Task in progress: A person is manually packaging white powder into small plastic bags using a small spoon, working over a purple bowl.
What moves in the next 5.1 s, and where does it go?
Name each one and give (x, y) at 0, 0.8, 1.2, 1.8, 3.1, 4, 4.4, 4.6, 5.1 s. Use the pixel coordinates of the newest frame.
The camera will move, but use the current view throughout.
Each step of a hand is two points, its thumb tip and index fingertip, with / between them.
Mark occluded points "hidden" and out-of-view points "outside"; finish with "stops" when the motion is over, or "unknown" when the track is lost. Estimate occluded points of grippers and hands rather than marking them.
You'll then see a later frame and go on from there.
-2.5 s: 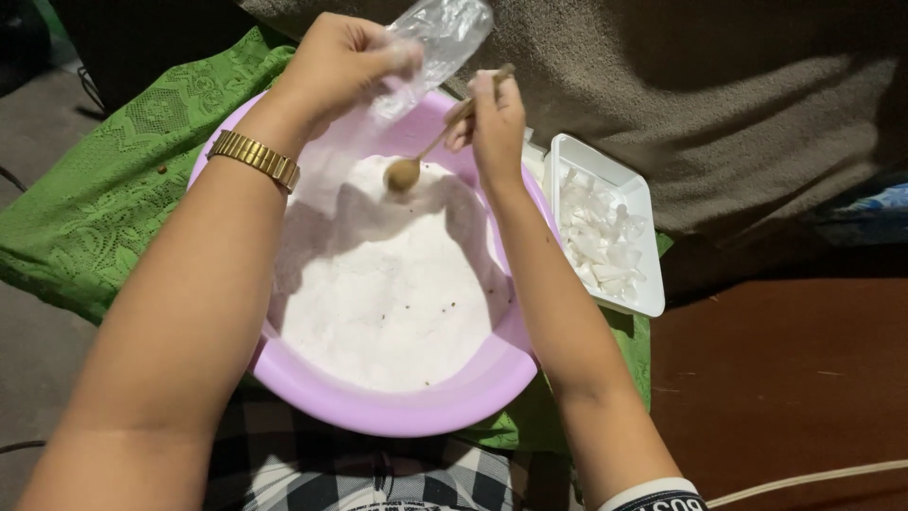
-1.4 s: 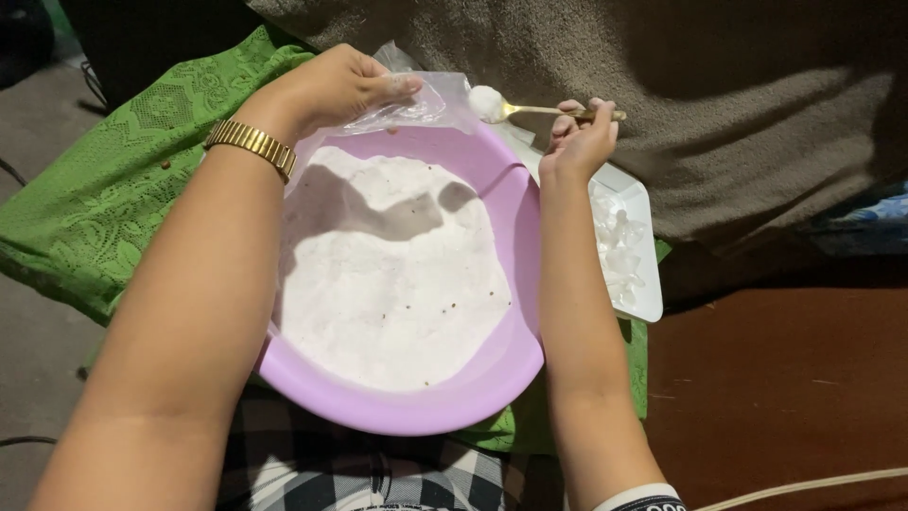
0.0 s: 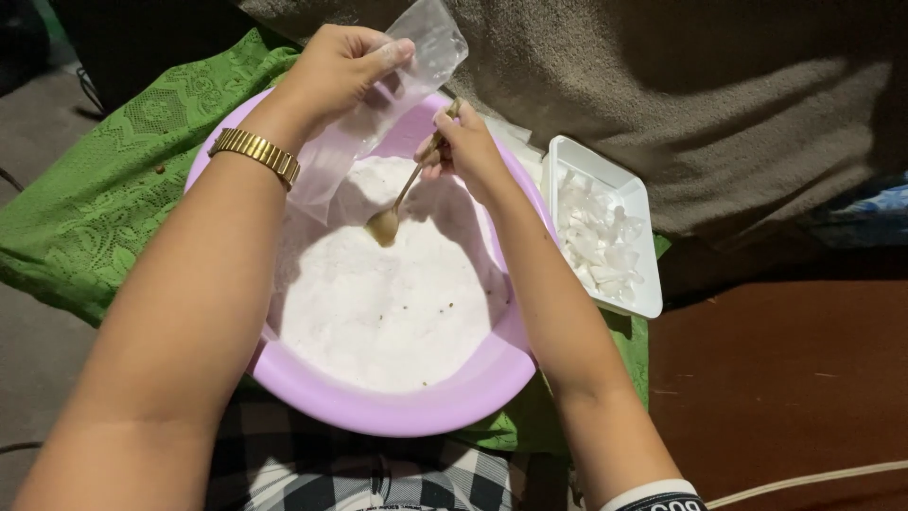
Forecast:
small clear plastic bag: (372, 109) (387, 111) (412, 103) (438, 108) (422, 116) (405, 119) (416, 104) (427, 82) (440, 79)
left hand: (412, 45)/(413, 72) (431, 48)/(412, 44) (440, 114)/(440, 121) (417, 147)/(405, 152) (402, 123)/(384, 138) (409, 82)/(409, 75) (431, 103)/(433, 97) (413, 91)/(426, 91) (431, 90)/(424, 95)
right hand: (435, 114)/(441, 121) (428, 112)/(431, 97) (433, 101)/(424, 101) (431, 84)/(399, 95) (477, 122)/(475, 135) (406, 119)/(394, 140) (441, 99)/(440, 86) (412, 103)/(424, 95) (429, 91)/(480, 55)

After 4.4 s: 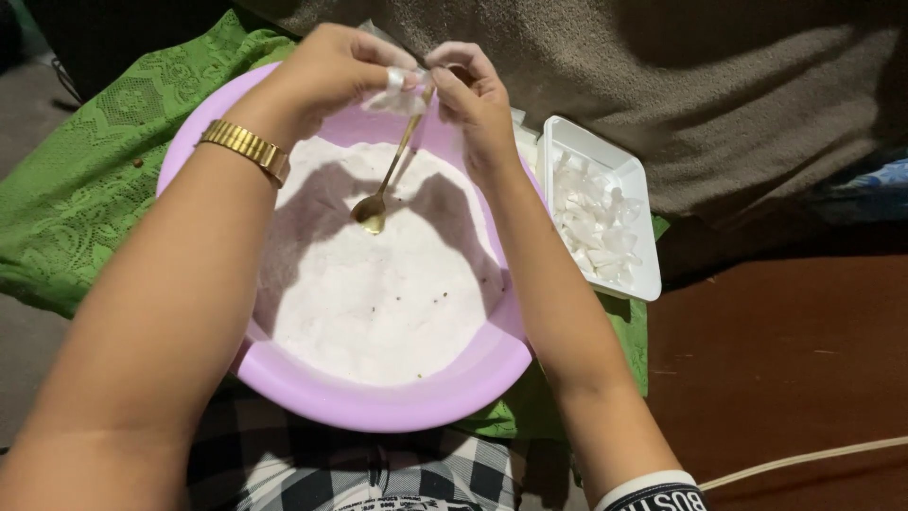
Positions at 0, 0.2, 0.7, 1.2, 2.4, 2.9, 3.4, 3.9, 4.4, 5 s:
small clear plastic bag: (402, 88) (413, 64) (426, 60) (433, 86) (444, 63) (652, 101) hidden hidden hidden hidden
small clear plastic bag: hidden hidden hidden hidden hidden hidden hidden hidden (473, 81) (455, 11)
left hand: (417, 86)/(419, 80) (398, 74)/(412, 74) (418, 72)/(410, 77) (423, 82)/(429, 99) (438, 98)/(432, 81) (429, 62)/(432, 48) (357, 42)/outside (336, 94)/(315, 84) (316, 69)/(308, 63) (361, 94)/(333, 56)
right hand: (428, 81)/(426, 67) (398, 86)/(410, 78) (415, 73)/(467, 33) (429, 88)/(440, 78) (463, 56)/(469, 50) (636, 90)/(659, 83) (471, 83)/(471, 78) (488, 134)/(488, 110) (495, 105)/(497, 99) (473, 67)/(460, 50)

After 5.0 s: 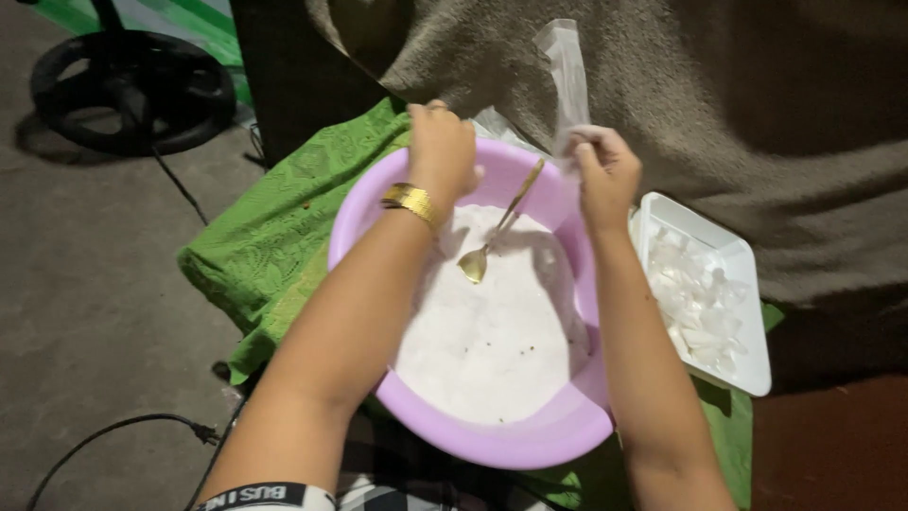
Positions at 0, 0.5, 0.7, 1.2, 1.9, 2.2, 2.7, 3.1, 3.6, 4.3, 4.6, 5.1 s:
small gold spoon: (505, 219) (505, 219) (505, 219) (505, 219) (500, 214) (548, 192) (628, 163) (612, 155) (587, 186) (480, 274) stops
small clear plastic bag: (570, 102) (569, 144) (546, 160) (514, 129) (464, 158) (452, 161) (447, 174) (450, 181) (451, 169) (527, 160) (546, 162) (563, 156)
left hand: (479, 164)/(460, 133) (492, 159)/(536, 109) (540, 178)/(548, 150) (540, 112)/(515, 125) (520, 130)/(507, 153) (512, 115)/(467, 147) (510, 147)/(497, 176) (517, 155)/(492, 185) (515, 134)/(513, 137) (551, 151)/(553, 116) (547, 181)/(542, 201) (548, 167)/(522, 187)
right hand: (581, 147)/(571, 133) (562, 146)/(560, 141) (528, 173)/(520, 152) (497, 194)/(505, 209) (537, 167)/(530, 170) (598, 148)/(573, 157) (720, 153)/(683, 148) (704, 128)/(668, 130) (656, 131)/(644, 131) (552, 129)/(539, 125) (606, 119)/(586, 113) (634, 130)/(620, 131)

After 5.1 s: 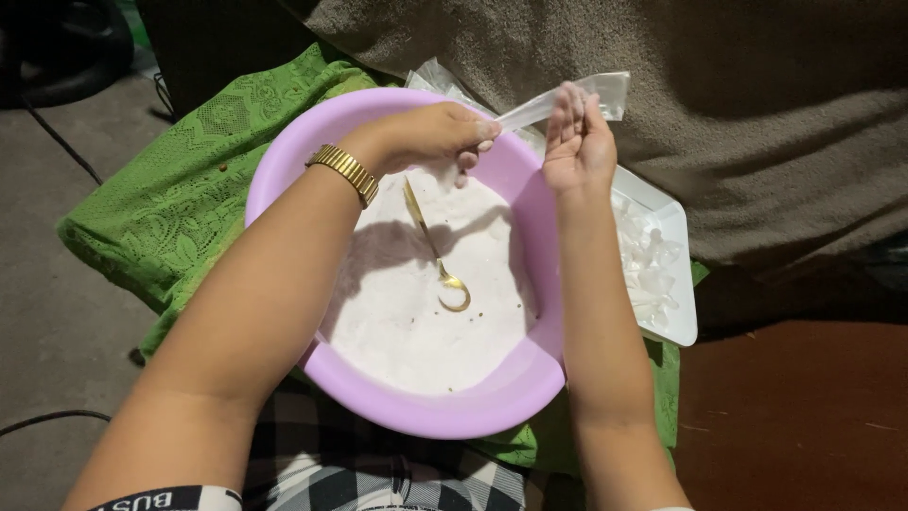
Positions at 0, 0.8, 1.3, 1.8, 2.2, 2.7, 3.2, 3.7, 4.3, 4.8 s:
small clear plastic bag: (516, 118) (485, 120) (478, 103) (499, 91) (480, 86) (495, 79) (603, 91) hidden hidden hidden
small clear plastic bag: hidden hidden hidden hidden hidden hidden hidden hidden (523, 147) (475, 74)
left hand: (502, 129)/(476, 151) (496, 94)/(494, 107) (469, 105)/(457, 113) (492, 101)/(491, 97) (482, 89)/(491, 96) (494, 101)/(484, 83) (499, 120)/(471, 92) (492, 115)/(485, 104) (476, 107)/(452, 133) (467, 87)/(454, 93)
right hand: (588, 92)/(573, 93) (470, 160)/(450, 144) (458, 118)/(478, 116) (497, 96)/(535, 74) (493, 101)/(491, 102) (505, 88)/(509, 82) (629, 97)/(636, 96) (599, 146)/(593, 131) (539, 153)/(537, 153) (541, 110)/(528, 79)

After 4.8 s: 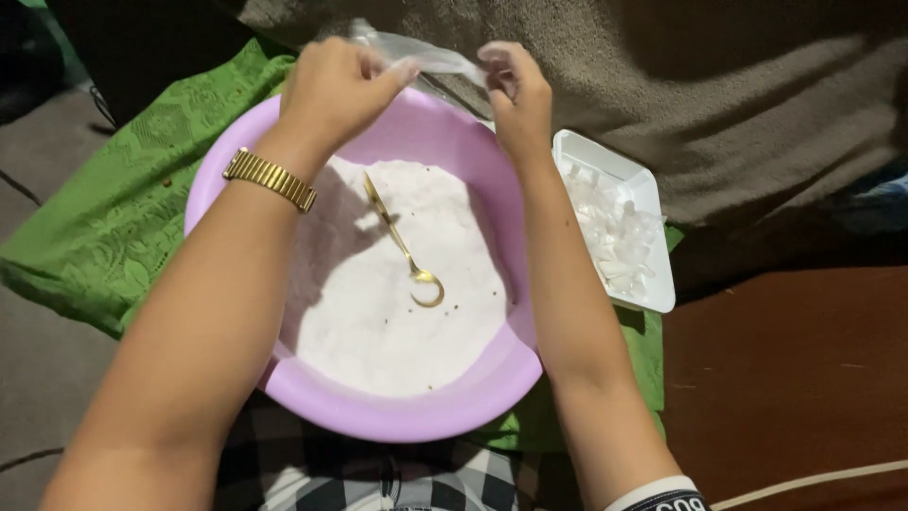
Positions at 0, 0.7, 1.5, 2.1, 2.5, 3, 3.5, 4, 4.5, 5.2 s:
small gold spoon: (402, 243) (402, 243) (402, 243) (402, 243) (402, 218) (446, 128) (420, 159) (471, 110) (561, 77) (602, 64)
small clear plastic bag: (423, 58) (431, 94) (436, 128) (378, 106) (373, 98) (366, 105) (380, 97) (383, 99) (388, 112) (397, 130)
left hand: (413, 74)/(402, 82) (441, 84)/(430, 118) (433, 141)/(418, 134) (419, 48)/(405, 55) (400, 18)/(415, 64) (410, 31)/(410, 70) (429, 67)/(415, 43) (419, 58)/(422, 52) (423, 59)/(424, 66) (444, 88)/(448, 92)
right hand: (498, 91)/(480, 59) (501, 59)/(527, 30) (468, 70)/(473, 62) (382, 185)/(401, 194) (384, 180)/(393, 185) (492, 66)/(468, 88) (452, 110)/(449, 119) (529, 79)/(519, 88) (647, 64)/(617, 72) (710, 37)/(670, 48)

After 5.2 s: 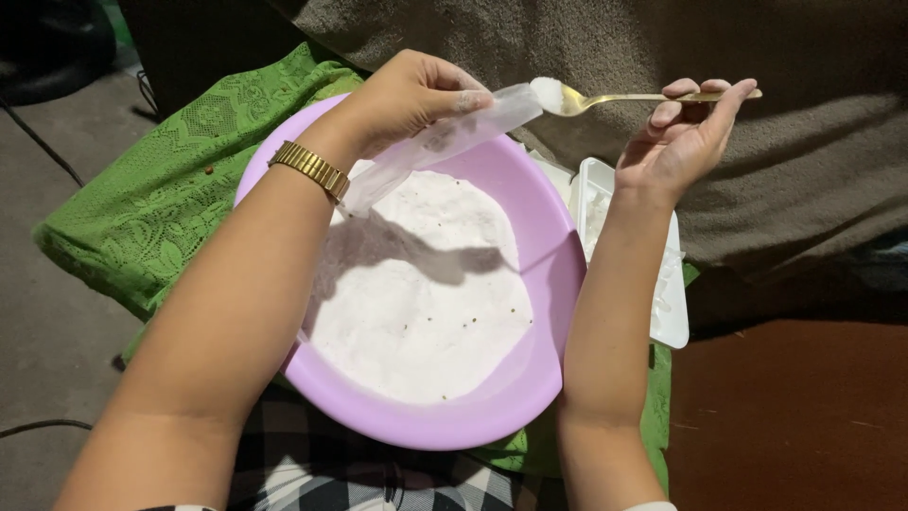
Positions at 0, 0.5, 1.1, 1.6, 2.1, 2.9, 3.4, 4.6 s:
small gold spoon: (645, 97) (637, 95) (516, 164) (427, 255) stops
small clear plastic bag: (440, 141) (439, 156) (429, 104) (433, 117) (458, 124) (522, 107) (472, 146) (498, 100)
left hand: (491, 105)/(493, 109) (496, 115)/(498, 123) (472, 49)/(467, 42) (484, 57)/(474, 59) (492, 77)/(494, 70) (496, 120)/(490, 145) (458, 157)/(447, 145) (483, 111)/(485, 108)
right hand: (753, 81)/(712, 88) (749, 60)/(710, 61) (551, 83)/(554, 89) (494, 101)/(484, 94) (479, 104)/(475, 109) (606, 88)/(597, 72) (485, 121)/(481, 147) (480, 113)/(492, 115)

